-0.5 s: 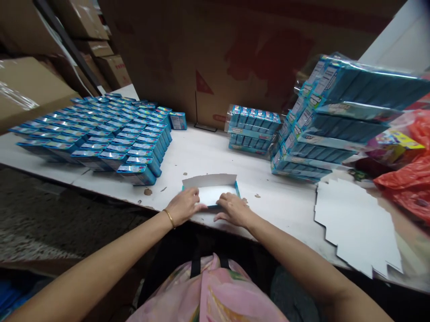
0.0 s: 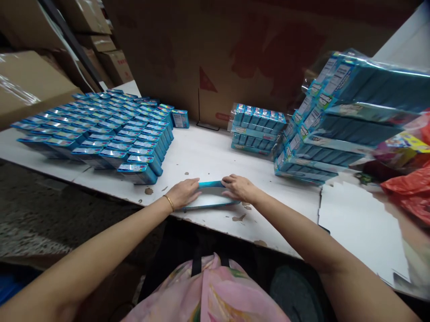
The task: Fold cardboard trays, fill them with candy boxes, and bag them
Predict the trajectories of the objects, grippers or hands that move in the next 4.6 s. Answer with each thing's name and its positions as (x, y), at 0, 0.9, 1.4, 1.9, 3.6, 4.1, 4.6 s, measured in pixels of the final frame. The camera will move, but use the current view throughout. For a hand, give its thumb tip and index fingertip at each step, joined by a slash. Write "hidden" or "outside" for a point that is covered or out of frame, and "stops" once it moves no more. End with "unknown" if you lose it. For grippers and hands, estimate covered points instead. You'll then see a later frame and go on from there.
blue and white cardboard tray: (211, 195) (208, 192) (197, 190) (186, 190) stops
bunch of blue candy boxes: (139, 168) (139, 168) (139, 168) (135, 168) (145, 171) (188, 163) (198, 165)
left hand: (198, 190)/(200, 188) (193, 192)/(193, 188) (189, 200)/(186, 192) (115, 175)/(118, 167) (124, 171)/(133, 164) (170, 161)/(173, 151) unknown
right hand: (224, 189)/(222, 186) (235, 176)/(234, 171) (203, 185)/(207, 171) (134, 185)/(147, 153) (140, 184)/(161, 155) (183, 178)/(202, 151) (195, 180)/(211, 153)

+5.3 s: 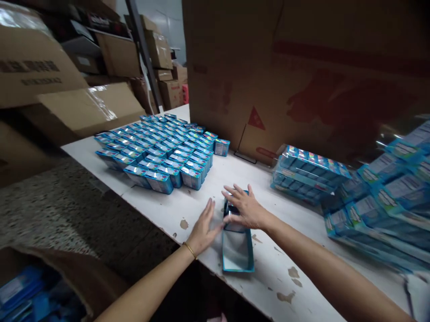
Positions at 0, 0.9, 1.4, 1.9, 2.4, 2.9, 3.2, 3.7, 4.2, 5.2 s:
blue and white cardboard tray: (238, 241) (238, 241) (238, 241) (238, 241) (238, 241) (233, 249) (230, 241) (230, 244) (230, 245) (240, 252)
bunch of blue candy boxes: (236, 213) (240, 204) stops
bunch of blue candy boxes: (192, 174) (198, 170) (193, 171) (254, 266) (258, 273) (249, 258) (247, 260) (230, 259) (230, 259) (244, 246)
single blue candy box: hidden hidden hidden hidden hidden hidden hidden (235, 265) (238, 255) (285, 259)
left hand: (219, 222)/(214, 201) (203, 190)/(186, 166) (203, 189)/(182, 168) (249, 290)/(230, 243) (248, 293)/(237, 250) (244, 276)/(227, 230) (230, 264)/(225, 238) (230, 266)/(226, 239) (231, 267)/(225, 241) (229, 245)/(240, 227)
right hand: (224, 218)/(220, 189) (205, 182)/(206, 158) unknown

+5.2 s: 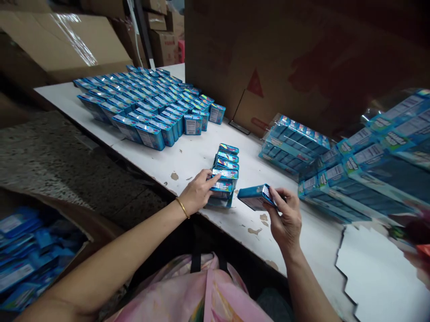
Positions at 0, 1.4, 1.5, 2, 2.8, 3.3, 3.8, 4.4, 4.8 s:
blue and white cardboard tray: (220, 197) (220, 197) (220, 197) (216, 195) (218, 186) (217, 187) (220, 186) (214, 188) (214, 184)
single blue candy box: (256, 197) (259, 206) (252, 207) (222, 206) (224, 197) (226, 199) (238, 202) (221, 199) (223, 198)
left hand: (212, 189)/(223, 176) (226, 178)/(228, 172) (221, 184)/(223, 168) (208, 197)/(213, 182) (213, 201)/(216, 190) (208, 199)/(214, 191) (217, 196)/(219, 188) (206, 201)/(211, 199) (204, 202)/(209, 200)
right hand: (269, 203)/(271, 188) (274, 213)/(276, 198) (266, 214)/(267, 199) (230, 212)/(222, 203) (234, 206)/(221, 197) (233, 206)/(220, 199) (248, 212)/(245, 200) (233, 205)/(229, 190) (233, 208)/(232, 195)

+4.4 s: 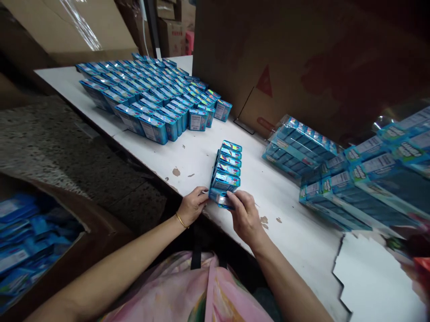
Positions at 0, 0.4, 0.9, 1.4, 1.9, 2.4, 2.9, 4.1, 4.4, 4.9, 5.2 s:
bunch of blue candy boxes: (227, 175) (227, 175) (227, 175) (227, 175) (227, 175) (217, 173) (226, 178) stops
single blue candy box: (222, 198) (225, 197) (227, 193) (232, 200) (259, 196) (264, 195) (264, 195) (238, 202) (234, 204) (235, 205) (225, 207)
left hand: (207, 199)/(212, 198) (205, 200)/(210, 198) (204, 200)/(211, 197) (203, 200)/(209, 196) (235, 142)/(229, 130) (218, 137)/(226, 149) (218, 144)/(216, 133) (226, 189)/(229, 163) stops
right hand: (236, 206)/(233, 190) (236, 208)/(236, 195) (239, 202)/(243, 189) (245, 209)/(248, 194) (255, 202)/(258, 185) (226, 191)/(233, 174) (239, 200)/(246, 183) (247, 213)/(254, 200) (245, 214)/(248, 202) (244, 215)/(243, 204) (230, 216)/(229, 206)

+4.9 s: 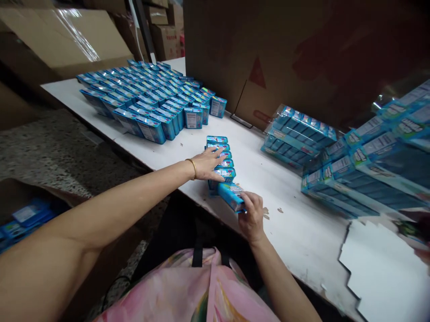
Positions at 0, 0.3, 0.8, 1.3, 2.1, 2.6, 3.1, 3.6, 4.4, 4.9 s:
blue and white cardboard tray: (215, 185) (215, 185) (215, 185) (215, 185) (215, 185) (213, 182) (206, 185) (205, 182) (199, 176) (198, 174)
bunch of blue candy boxes: (219, 148) (219, 148) (219, 148) (219, 148) (219, 148) (211, 145) (207, 142) stops
bunch of blue candy boxes: (224, 169) (223, 169) (222, 169) (220, 160) (220, 160) (211, 165) (205, 163) stops
single blue candy box: (232, 197) (222, 199) (245, 194) (271, 184) (271, 184) (271, 184) (271, 184) (264, 184) (206, 188) (202, 186)
left hand: (224, 181)/(226, 157) (224, 181)/(225, 157) (224, 180)/(225, 157) (196, 162)/(195, 154) (192, 148)/(190, 141) (207, 185)/(204, 177) (202, 187)/(199, 177) (198, 185)/(192, 172) (191, 198)/(196, 195) (190, 199)/(195, 196)
right hand: (240, 205)/(238, 193) (227, 207)/(225, 197) (251, 200)/(257, 185) (244, 165)/(247, 152) (232, 145)/(237, 137) (218, 135)/(215, 133) (212, 187)/(217, 166) (260, 183)/(271, 165) (210, 196)/(210, 181) (205, 192)/(198, 174)

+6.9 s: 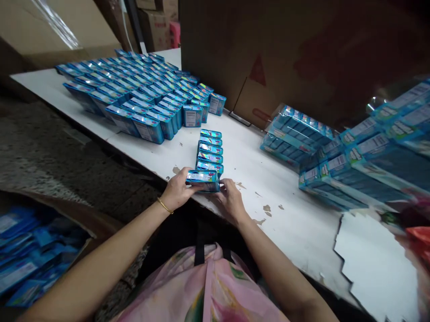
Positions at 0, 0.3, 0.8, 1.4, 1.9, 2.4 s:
single blue candy box: (202, 180) (201, 178) (196, 176) (200, 172) (210, 174) (212, 174)
left hand: (203, 186)/(196, 172) (203, 186)/(195, 173) (204, 190)/(201, 185) (201, 180)/(197, 161) (205, 180)/(208, 168) (209, 182)/(207, 175)
right hand: (216, 194)/(218, 185) (218, 192)/(218, 184) (217, 188)/(217, 188) (219, 178)/(212, 169) (223, 179)/(214, 173) (226, 182)/(216, 174)

